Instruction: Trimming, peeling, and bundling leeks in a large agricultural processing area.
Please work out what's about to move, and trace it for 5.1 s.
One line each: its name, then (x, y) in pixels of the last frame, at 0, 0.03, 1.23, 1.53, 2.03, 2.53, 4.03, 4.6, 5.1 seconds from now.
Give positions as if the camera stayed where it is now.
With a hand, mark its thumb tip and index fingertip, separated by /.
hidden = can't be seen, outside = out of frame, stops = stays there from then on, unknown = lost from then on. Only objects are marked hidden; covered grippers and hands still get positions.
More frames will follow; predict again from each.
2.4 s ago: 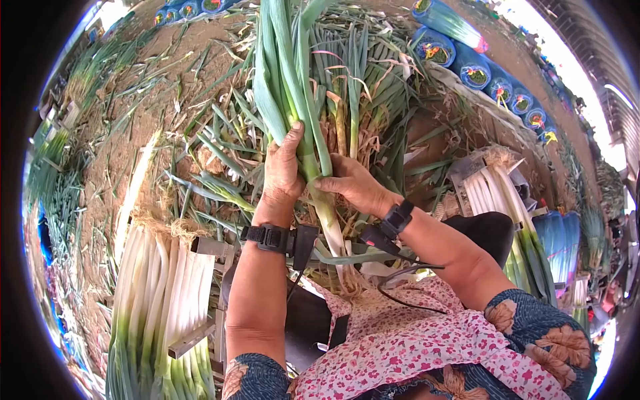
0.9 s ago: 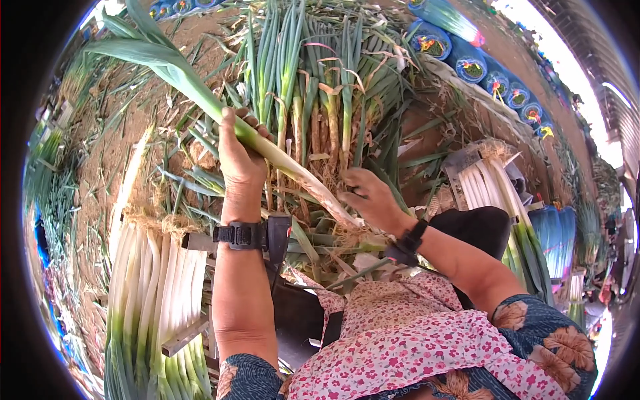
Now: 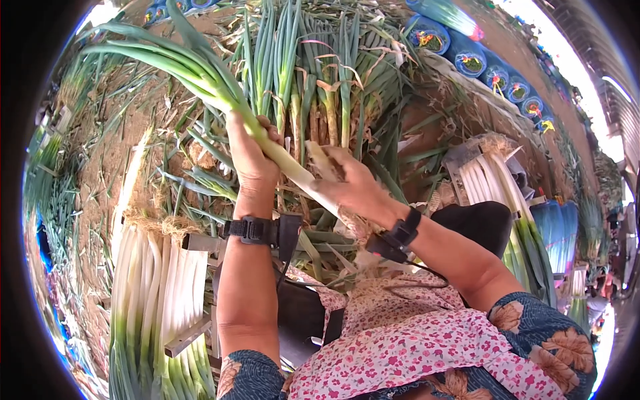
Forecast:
thick leek with long white stalk: (258, 135) (259, 134) (210, 137) (202, 139) (236, 123) (237, 127) (221, 134) (220, 125) (248, 125)
left hand: (240, 111)/(251, 111) (236, 112)/(254, 112) (213, 108)/(200, 121) (203, 118)/(193, 127) (241, 112)/(241, 114) (247, 113)/(244, 119) (223, 114)/(218, 122) (213, 105)/(225, 99) (231, 105)/(255, 101)
right hand: (318, 174)/(321, 164) (313, 177)/(315, 166) (396, 264)/(392, 258) (342, 215)/(343, 187) (310, 199)/(317, 191) (306, 198)/(314, 183) (315, 217)/(318, 208) (360, 212)/(368, 212) (350, 225)/(331, 232)

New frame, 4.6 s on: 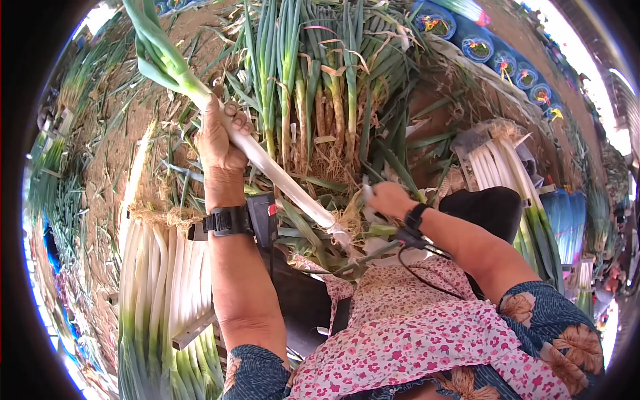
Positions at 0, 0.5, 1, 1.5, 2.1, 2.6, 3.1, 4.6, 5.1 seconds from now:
thick leek with long white stalk: (220, 115) (249, 113) (210, 118) (227, 134) (79, 344) (148, 324) (144, 316) hidden hidden
left hand: (212, 96)/(224, 89) (231, 94)/(254, 89) (196, 101)/(218, 97) (219, 119)/(231, 130) unknown
right hand: (367, 199)/(375, 198) (357, 212)/(338, 219) (402, 247)/(403, 243) (360, 214)/(355, 204) (400, 200)/(404, 195) (377, 214)/(382, 212) (388, 223)/(391, 219) (344, 203)/(346, 194) (301, 143)/(312, 141)

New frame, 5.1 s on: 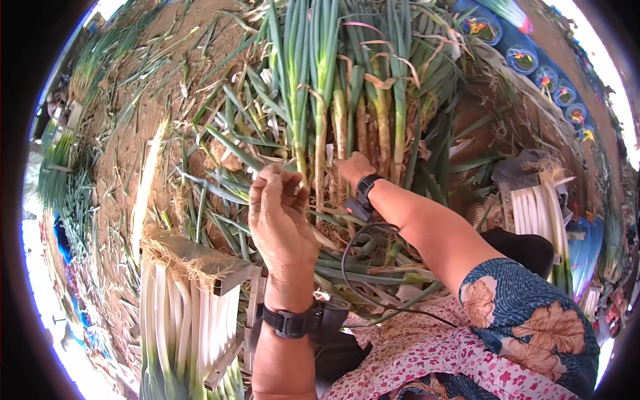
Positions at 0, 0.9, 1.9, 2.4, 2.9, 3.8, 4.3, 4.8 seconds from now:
long leek with blue-green leaves: (340, 108) (397, 172) (301, 192) (322, 183) (346, 208) (255, 170) (299, 177) (385, 142)
left hand: (276, 177)/(276, 166) (368, 140)/(370, 137) (299, 154)/(302, 158) (271, 154)/(302, 134) (339, 160)/(316, 133) (258, 142)/(261, 151) (239, 174)/(271, 159) (153, 196)/(152, 194)
right hand: (339, 163)/(350, 158) (412, 269)/(410, 268) (405, 251)/(410, 241) (375, 245)/(379, 213) (367, 266)/(373, 255) (441, 304)/(442, 296) (384, 277)/(385, 250) (428, 263)/(428, 244)

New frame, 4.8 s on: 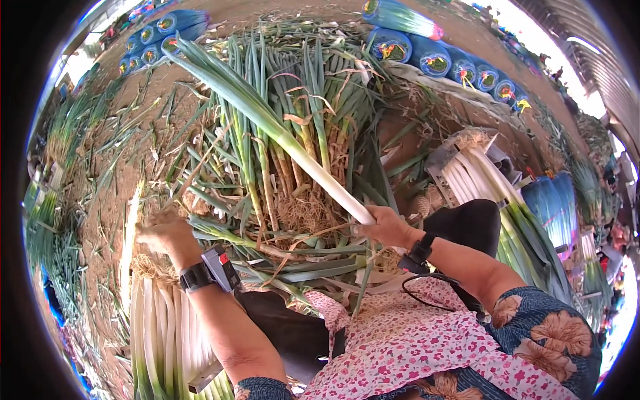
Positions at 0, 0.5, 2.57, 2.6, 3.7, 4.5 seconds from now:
long leek with blue-green leaves: (285, 142) (274, 114) (243, 158) (239, 158) (229, 167) (200, 181)
left hand: (144, 216)/(143, 219) (248, 160)/(271, 154) (245, 153)/(244, 138) (244, 151)/(239, 138) (228, 149)/(216, 148) (183, 160)/(178, 161)
right hand: (357, 232)/(355, 220) (346, 234)/(341, 226) (300, 224)/(306, 216) (300, 225)/(306, 217) (297, 231)/(306, 226) (327, 257)/(317, 241)

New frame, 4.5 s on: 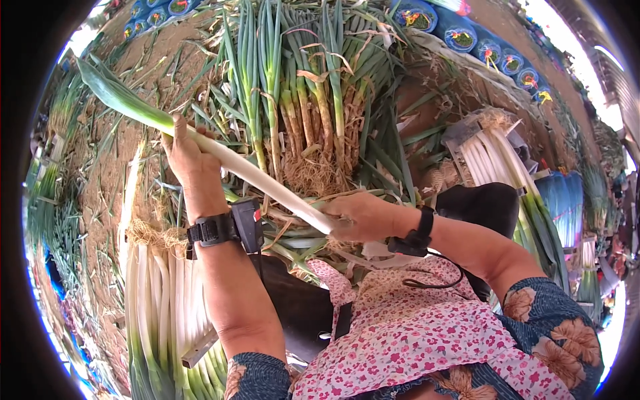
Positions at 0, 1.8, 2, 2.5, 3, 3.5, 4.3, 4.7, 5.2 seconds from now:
long leek with blue-green leaves: (195, 138) (197, 153) (199, 156) (198, 156) (199, 152) (400, 109) (570, 227) (556, 218) (556, 206)
left hand: (177, 116)/(173, 117) (163, 139)/(182, 132) (166, 141)/(182, 139) (177, 138)/(184, 141) (178, 141)/(199, 134) (413, 112)/(409, 112) (518, 173)/(533, 156) (473, 146)/(477, 135) (482, 148)/(485, 140)
right hand: (335, 227)/(324, 208) (394, 253)/(386, 244) (438, 262)/(436, 256) (357, 217)/(360, 204) (443, 219)/(438, 189) (488, 164)/(490, 139) (571, 234)/(572, 222) (553, 225)/(555, 214) (553, 214)/(554, 201)

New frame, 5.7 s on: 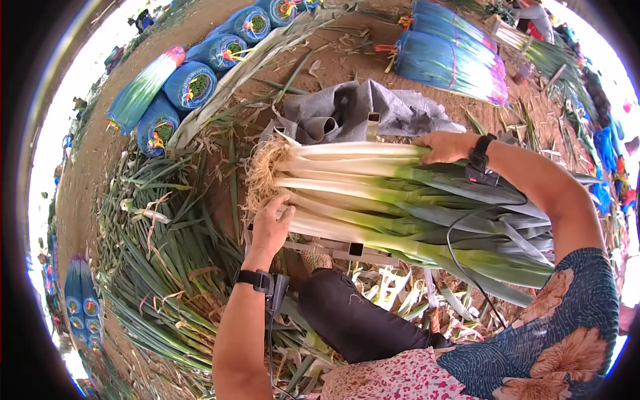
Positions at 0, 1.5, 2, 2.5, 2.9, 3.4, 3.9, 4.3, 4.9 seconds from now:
long leek with blue-green leaves: (420, 151) (392, 158) (383, 162) (391, 157) hidden hidden hidden hidden hidden
slender leek with brownish skin: (163, 335) (163, 335) (163, 335) (163, 335) (163, 335) (163, 335) (163, 335) (199, 363) (185, 333)
left hand: (292, 209)/(287, 196) (197, 362)/(190, 350) outside outside outside outside outside outside outside
right hand: (421, 163)/(413, 146) (391, 160)/(392, 159) (384, 174)/(381, 159) (394, 164)/(384, 149) (392, 162)/(386, 158) (342, 146)/(336, 128) (240, 372)/(241, 365) (240, 366)/(242, 357) (184, 340)/(196, 342)

